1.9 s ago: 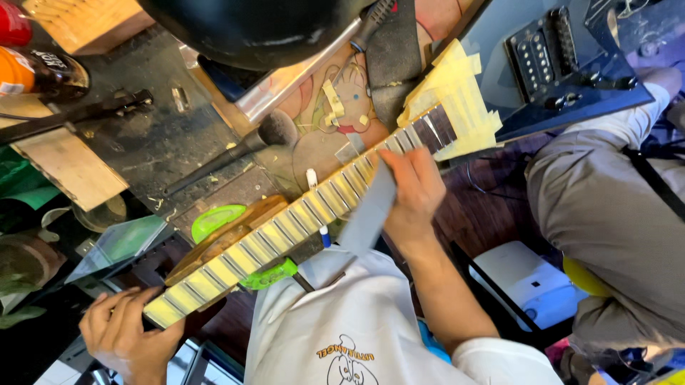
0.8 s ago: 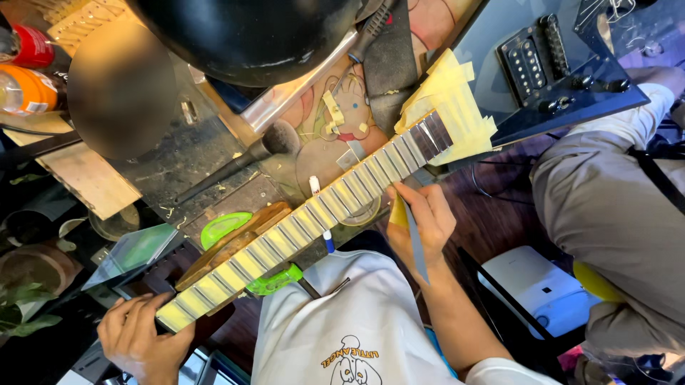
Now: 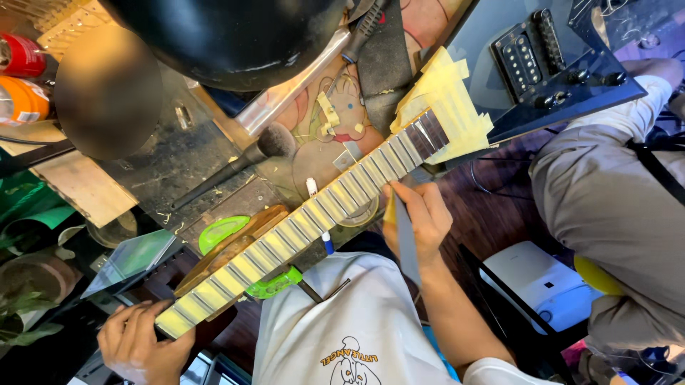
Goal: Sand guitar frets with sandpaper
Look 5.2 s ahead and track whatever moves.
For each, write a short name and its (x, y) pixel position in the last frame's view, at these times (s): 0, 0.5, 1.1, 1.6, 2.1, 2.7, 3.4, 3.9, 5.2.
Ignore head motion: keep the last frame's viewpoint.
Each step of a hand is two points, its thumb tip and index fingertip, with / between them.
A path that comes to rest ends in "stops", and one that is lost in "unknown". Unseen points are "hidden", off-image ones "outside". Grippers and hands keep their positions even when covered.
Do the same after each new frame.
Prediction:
grey sandpaper strip with yellow backing: (405, 232) (367, 209) (391, 214) (409, 234) (425, 228) (364, 194) (405, 210) (360, 200) (391, 212)
right hand: (391, 181)/(391, 180) (374, 166)/(377, 159) (382, 177)/(381, 164) (397, 192)/(395, 184) (398, 179)/(404, 173) (382, 156)/(382, 151) (382, 194)/(387, 190) (369, 159)/(369, 154) (376, 169)/(379, 165)

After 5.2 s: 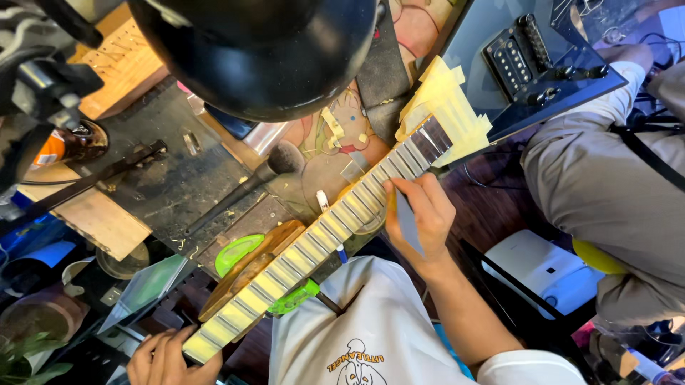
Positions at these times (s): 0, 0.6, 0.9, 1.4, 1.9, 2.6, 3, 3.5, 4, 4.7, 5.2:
grey sandpaper strip with yellow backing: (406, 217) (413, 232) (397, 223) (404, 233) (381, 223) (432, 242) (412, 229) (397, 234) (372, 211) (384, 209) (404, 230)
left hand: (200, 333)/(194, 327) (198, 334)/(193, 330) (203, 338)/(192, 331) (205, 334)/(190, 327) (198, 336)/(189, 330) (200, 334)/(187, 332) (200, 334)/(187, 333) (204, 342)/(188, 332) (201, 338)/(182, 333) (198, 334)/(180, 339) (211, 334)/(187, 334)
right hand: (387, 176)/(389, 172) (386, 188)/(390, 181) (385, 179)/(386, 174) (399, 188)/(400, 181) (397, 181)/(391, 175) (403, 194)/(410, 192) (402, 187)/(395, 180) (397, 182)/(399, 177) (388, 170)/(383, 168) (393, 175)/(388, 167) (399, 183)/(404, 175)

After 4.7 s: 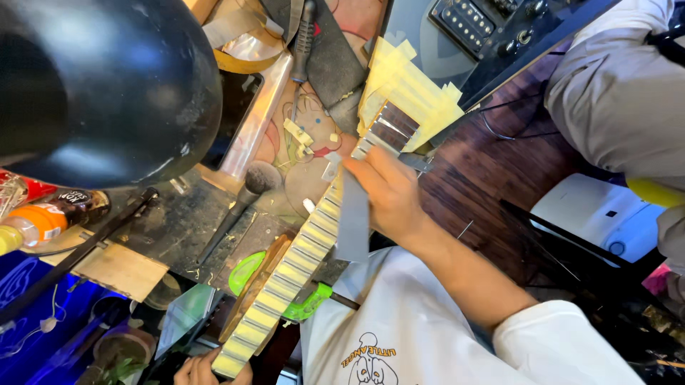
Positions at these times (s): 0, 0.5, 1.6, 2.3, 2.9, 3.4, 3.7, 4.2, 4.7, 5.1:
grey sandpaper strip with yellow backing: (353, 212) (377, 228) (325, 208) (404, 208) (328, 204) (452, 255) (529, 296) (569, 374) (573, 384) outside
left hand: (230, 351)/(217, 357) (241, 349)/(221, 352) (232, 358)/(220, 352) (228, 356)/(220, 351) (230, 357)/(220, 355) (227, 360)/(214, 352) (310, 382)/outside (495, 383)/(493, 368) outside outside
right hand: (355, 175)/(347, 169) (363, 182)/(367, 173) (342, 170)/(343, 166) (384, 195)/(386, 188) (357, 172)/(339, 164) (429, 235)/(422, 238) (471, 282)/(469, 276) outside/(504, 381) outside outside

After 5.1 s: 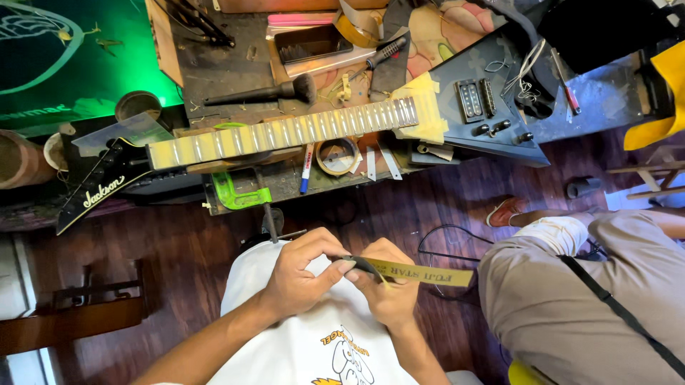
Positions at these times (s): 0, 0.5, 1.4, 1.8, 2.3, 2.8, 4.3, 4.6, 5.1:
grey sandpaper strip with yellow backing: (405, 273) (384, 244) (372, 213) (366, 209) (366, 212) (359, 208) (426, 245) (431, 253) (444, 262)
left hand: (350, 261)/(349, 259) (337, 245)/(337, 237) (328, 225)/(335, 220) (337, 225)/(338, 229) (337, 218)/(333, 226) (337, 223)/(335, 229) (375, 248)/(389, 241) (377, 255)/(393, 251) (384, 269)/(393, 272)
right hand: (349, 271)/(354, 264) (340, 243)/(335, 248) (376, 252)/(358, 239) (348, 246)/(347, 238) (355, 246)/(349, 237) (351, 251)/(348, 247) (401, 296)/(393, 264) (404, 302)/(394, 274) (408, 314)/(400, 290)

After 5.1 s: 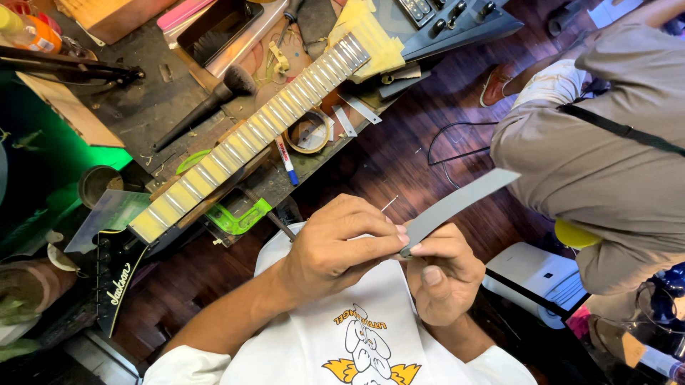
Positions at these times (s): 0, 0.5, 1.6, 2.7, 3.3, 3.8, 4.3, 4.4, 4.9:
grey sandpaper strip with yellow backing: (446, 209) (458, 224) (380, 189) (351, 219) (364, 128) (346, 116) (303, 107) (302, 97) (308, 93)
left hand: (392, 249)/(402, 245) (409, 257)/(413, 247) (308, 188)/(313, 194) (301, 179)/(307, 181) (105, 220)/(105, 217) (96, 221)/(114, 225) (98, 218)/(126, 227) (98, 217)/(132, 230) (102, 216)/(131, 232)
right hand: (435, 270)/(418, 249) (416, 312)/(414, 259) (314, 206)/(319, 188) (313, 184)/(311, 190) (333, 108)/(331, 102) (325, 106)/(327, 99) (302, 80)/(302, 71) (297, 76)/(299, 75) (299, 75)/(301, 74)

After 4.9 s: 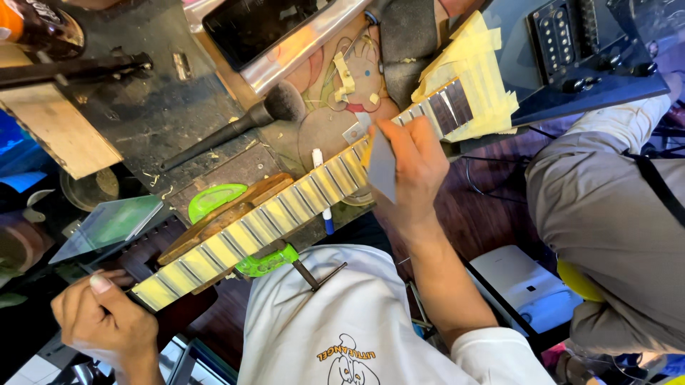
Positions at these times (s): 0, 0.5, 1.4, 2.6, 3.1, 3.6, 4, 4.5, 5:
grey sandpaper strip with yellow backing: (381, 164) (395, 184) (394, 178) (358, 151) (368, 148) (403, 197) (431, 216) (355, 148) (404, 205)
left hand: (92, 275)/(129, 280) (93, 272)/(129, 275) (95, 271)/(126, 275) (99, 269)/(130, 276) (100, 273)/(127, 275) (101, 271)/(131, 275) (102, 272)/(129, 276) stops
right hand: (376, 136)/(378, 134) (380, 141)/(382, 135) (380, 147)/(381, 134) (379, 129)/(376, 124) (394, 145)/(380, 128) (397, 158)/(395, 153) (396, 177)/(402, 171) (375, 129)/(378, 125) (388, 155)/(390, 151)

